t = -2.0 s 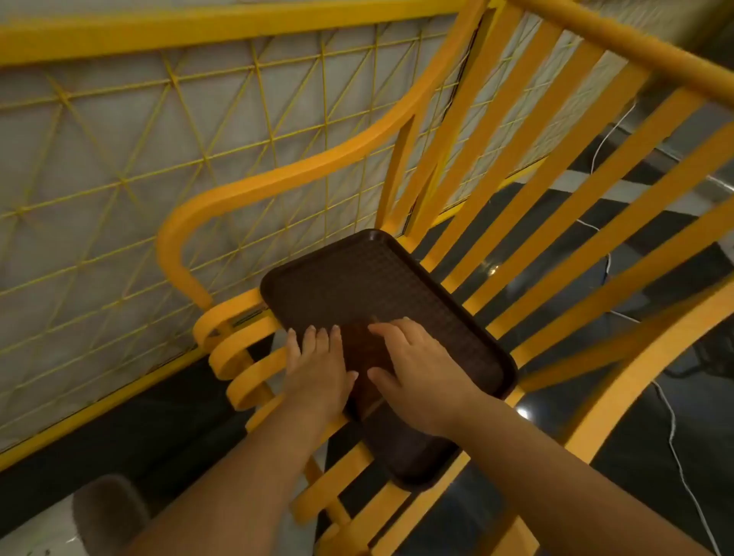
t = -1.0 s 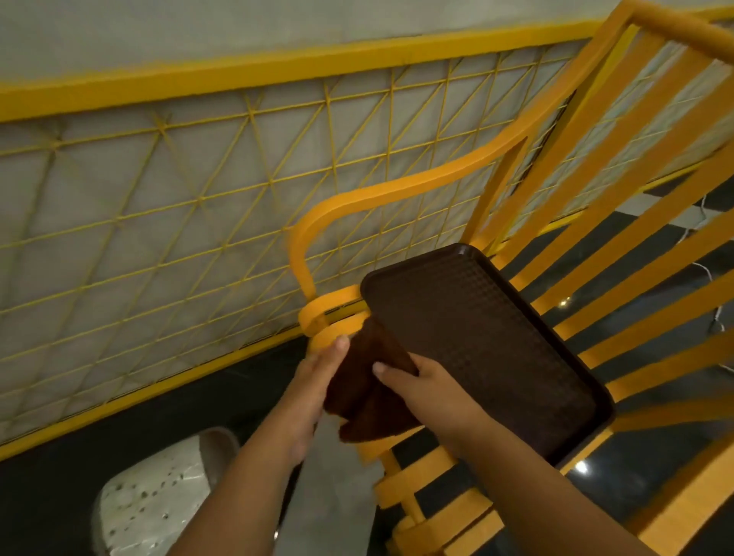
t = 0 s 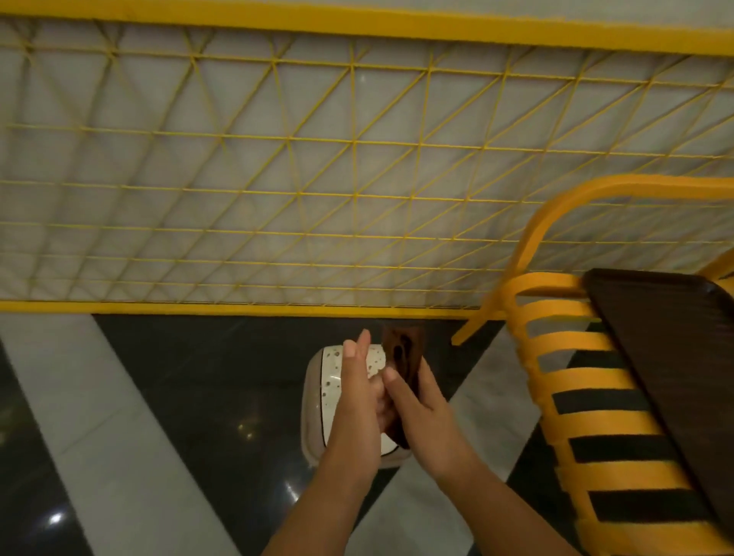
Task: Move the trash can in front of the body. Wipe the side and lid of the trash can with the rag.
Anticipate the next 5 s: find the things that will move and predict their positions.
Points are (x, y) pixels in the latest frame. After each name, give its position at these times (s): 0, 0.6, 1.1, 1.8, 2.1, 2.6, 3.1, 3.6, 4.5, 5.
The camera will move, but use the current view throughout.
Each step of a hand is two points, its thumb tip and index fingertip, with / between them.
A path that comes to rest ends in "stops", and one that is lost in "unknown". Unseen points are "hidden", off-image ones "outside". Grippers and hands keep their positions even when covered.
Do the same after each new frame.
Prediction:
dark brown rag: (403, 373) (443, 437) (447, 458) (439, 493) (427, 486) (393, 485) (386, 492) (380, 507) (401, 474) (387, 481)
beige trash can with white lid: (342, 401) (342, 401) (359, 399) (347, 422) (345, 427) (346, 427) (346, 423) (347, 420) (344, 417) (339, 413)
left hand: (350, 336)/(371, 326) (351, 461)/(344, 449) (386, 457)/(381, 453) (338, 485)/(321, 478) (330, 491)/(316, 479) (329, 491)/(315, 483) (332, 489)/(320, 481) (333, 484)/(320, 473) (330, 492)/(314, 474) (328, 489)/(314, 474)
right hand: (384, 367)/(386, 341) (445, 419)/(453, 403) (449, 441)/(454, 430) (445, 477)/(463, 448) (436, 464)/(441, 438) (391, 475)/(390, 454) (388, 486)/(384, 466) (380, 510)/(368, 491) (406, 454)/(410, 434) (391, 465)/(388, 451)

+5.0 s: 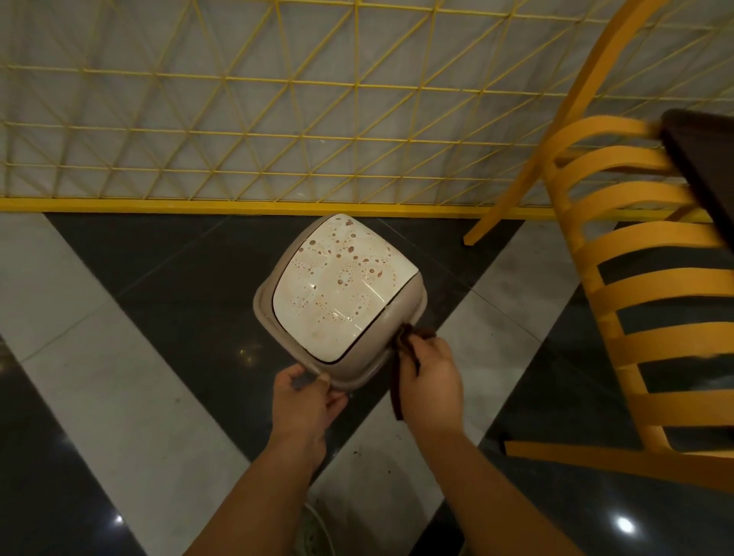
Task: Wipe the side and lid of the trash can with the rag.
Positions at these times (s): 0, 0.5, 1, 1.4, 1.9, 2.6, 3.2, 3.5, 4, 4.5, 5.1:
dark brown rag: (405, 358) (406, 374) (359, 374) (349, 384) (358, 377) (408, 362) (376, 376) (408, 399) (349, 372) (396, 379) (401, 389)
beige trash can with white lid: (342, 299) (336, 302) (333, 301) (336, 301) (335, 299) (329, 300) (330, 296) (324, 306) (324, 302) (326, 300) (335, 316)
left hand: (331, 372)/(314, 358) (296, 372)/(277, 362) (302, 374)/(293, 364) (305, 373)/(294, 362) (303, 371)/(296, 361) (308, 374)/(304, 364) (307, 375)/(294, 367) (283, 370)/(276, 361) (314, 377)/(293, 365) (316, 373)/(286, 363) (292, 368)/(264, 361)
right hand: (406, 346)/(402, 333) (407, 375)/(401, 348) (348, 417)/(339, 382) (335, 437)/(328, 396) (347, 424)/(340, 381) (418, 342)/(423, 322) (377, 367)/(373, 347) (422, 380)/(424, 365) (344, 380)/(341, 348) (401, 372)/(393, 349) (413, 367)/(419, 342)

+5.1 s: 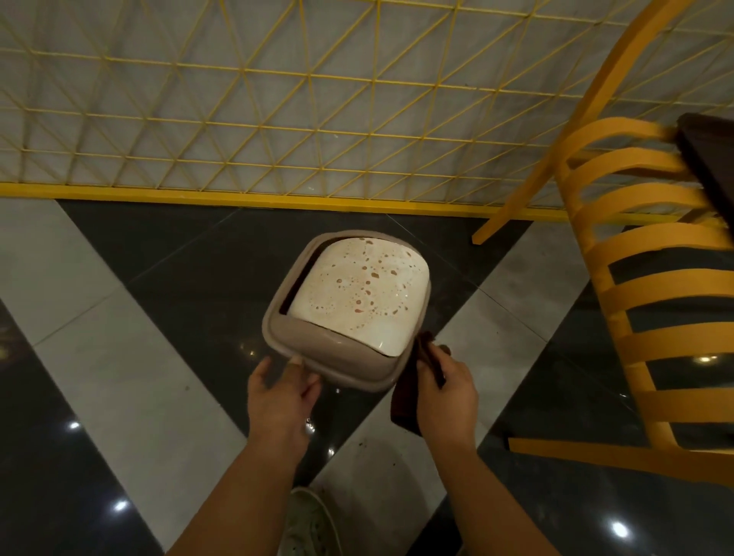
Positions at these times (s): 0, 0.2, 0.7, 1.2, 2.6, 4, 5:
dark brown rag: (413, 381) (391, 415) (403, 377) (402, 379) (423, 371) (408, 390) (336, 393)
beige trash can with white lid: (349, 307) (353, 311) (353, 309) (351, 307) (338, 310) stops
left hand: (306, 356)/(278, 350) (340, 373)/(322, 365) (351, 382)/(332, 366) (347, 375)/(330, 362) (300, 372)/(289, 353) (246, 323)/(226, 284) (310, 336)/(302, 288)
right hand: (426, 359)/(431, 335) (399, 397)/(409, 368) (416, 358)/(414, 334) (414, 366)/(408, 342) (436, 355)/(437, 330) (418, 374)/(427, 339) (337, 386)/(347, 355)

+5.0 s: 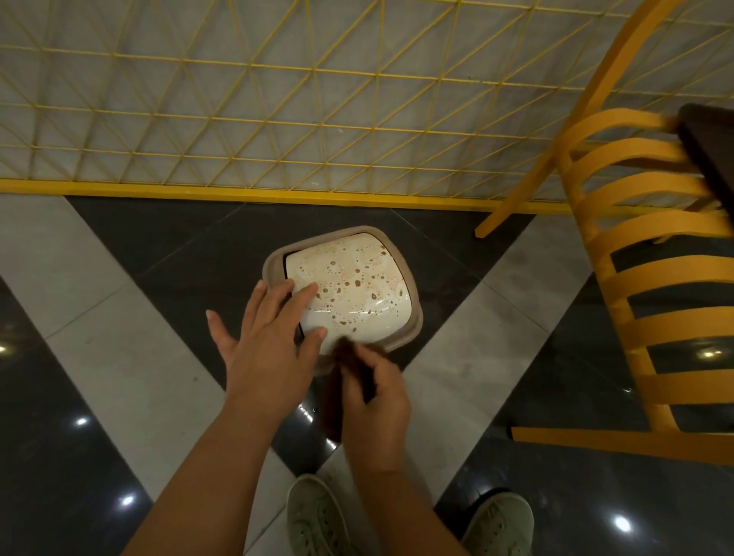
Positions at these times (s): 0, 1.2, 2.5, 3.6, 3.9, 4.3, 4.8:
dark brown rag: (344, 378) (354, 372) (390, 387) (381, 327) (365, 351) (369, 346) (367, 334)
beige trash can with white lid: (343, 296) (341, 296) (342, 315) (333, 300) (343, 301) stops
left hand: (318, 323)/(310, 276) (315, 331)/(314, 283) (318, 310)/(309, 277) (309, 314)/(318, 281) (320, 320)/(325, 282) stops
right hand: (345, 372)/(355, 341) (364, 349)/(371, 336) (391, 378)/(393, 353) (377, 326)/(378, 299) (355, 355)/(353, 326) (361, 346)/(361, 321) (359, 335)/(357, 308)

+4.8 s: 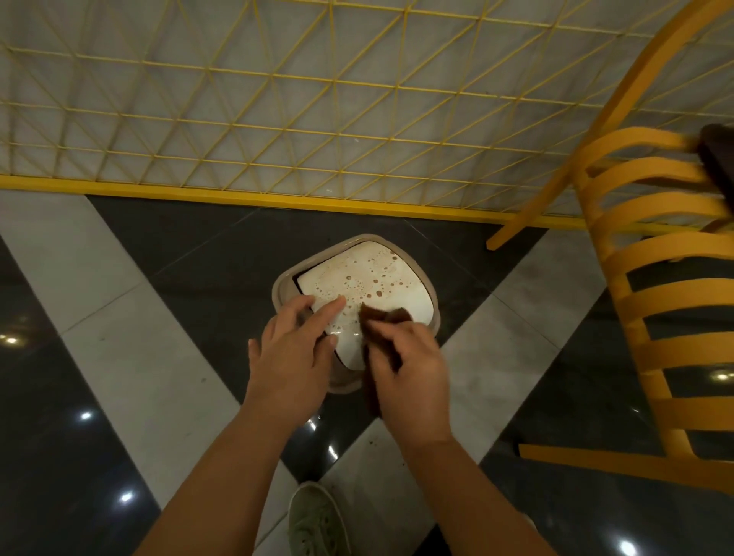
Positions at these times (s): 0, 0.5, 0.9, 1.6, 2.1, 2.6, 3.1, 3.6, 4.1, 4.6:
dark brown rag: (378, 344) (421, 292) (395, 284) (386, 332) (413, 329) (479, 311) (411, 371) (378, 375) (375, 394) (379, 394)
beige trash can with white lid: (356, 310) (354, 310) (351, 311) (355, 311) (355, 310) (357, 311) (330, 323) (319, 335) stops
left hand: (333, 333)/(341, 292) (331, 334)/(339, 293) (332, 334)/(340, 293) (319, 332)/(345, 299) (315, 335)/(344, 299) (346, 349)/(338, 296) (288, 342)/(267, 290) (360, 376)/(351, 306) stops
right hand: (371, 345)/(369, 318) (436, 282)/(432, 257) (392, 307)/(399, 277) (398, 360)/(391, 340) (416, 355)/(415, 331) (478, 314)/(490, 288) (404, 359)/(406, 341) (366, 387)/(375, 351) (369, 395)/(371, 372) (378, 380)/(380, 366)

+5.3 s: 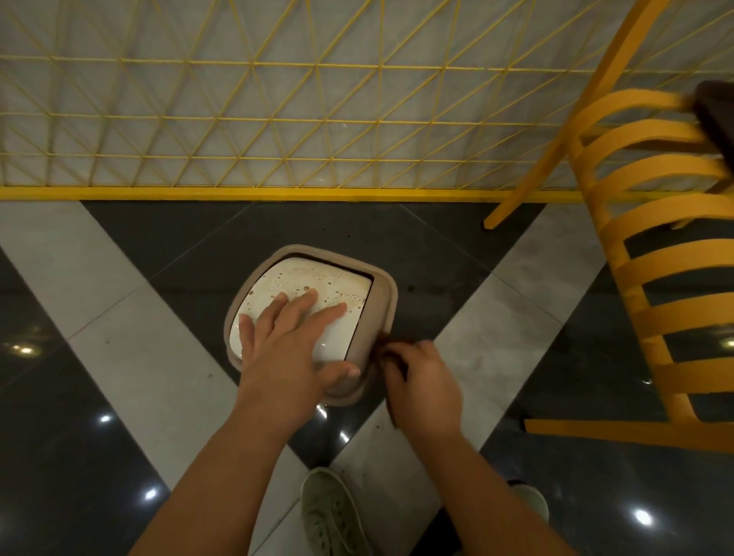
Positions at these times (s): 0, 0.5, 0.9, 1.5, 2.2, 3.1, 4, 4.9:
dark brown rag: (389, 365) (365, 407) (364, 405) (375, 390) (385, 371) (372, 387) (384, 349) (354, 325)
beige trash can with white lid: (311, 323) (311, 322) (312, 321) (311, 321) (312, 319) (291, 337) (293, 328) (289, 325)
left hand: (353, 359)/(342, 294) (354, 356)/(340, 294) (357, 355)/(341, 292) (356, 355)/(342, 292) (358, 355)/(345, 295) (301, 382)/(299, 302) (299, 381)/(275, 297) (307, 376)/(276, 296)
right hand: (384, 353)/(380, 344) (352, 407)/(352, 395) (349, 406)/(348, 393) (367, 381)/(367, 366) (380, 362)/(378, 349) (371, 350)/(382, 348) (383, 340)/(384, 326) (353, 329)/(349, 309)

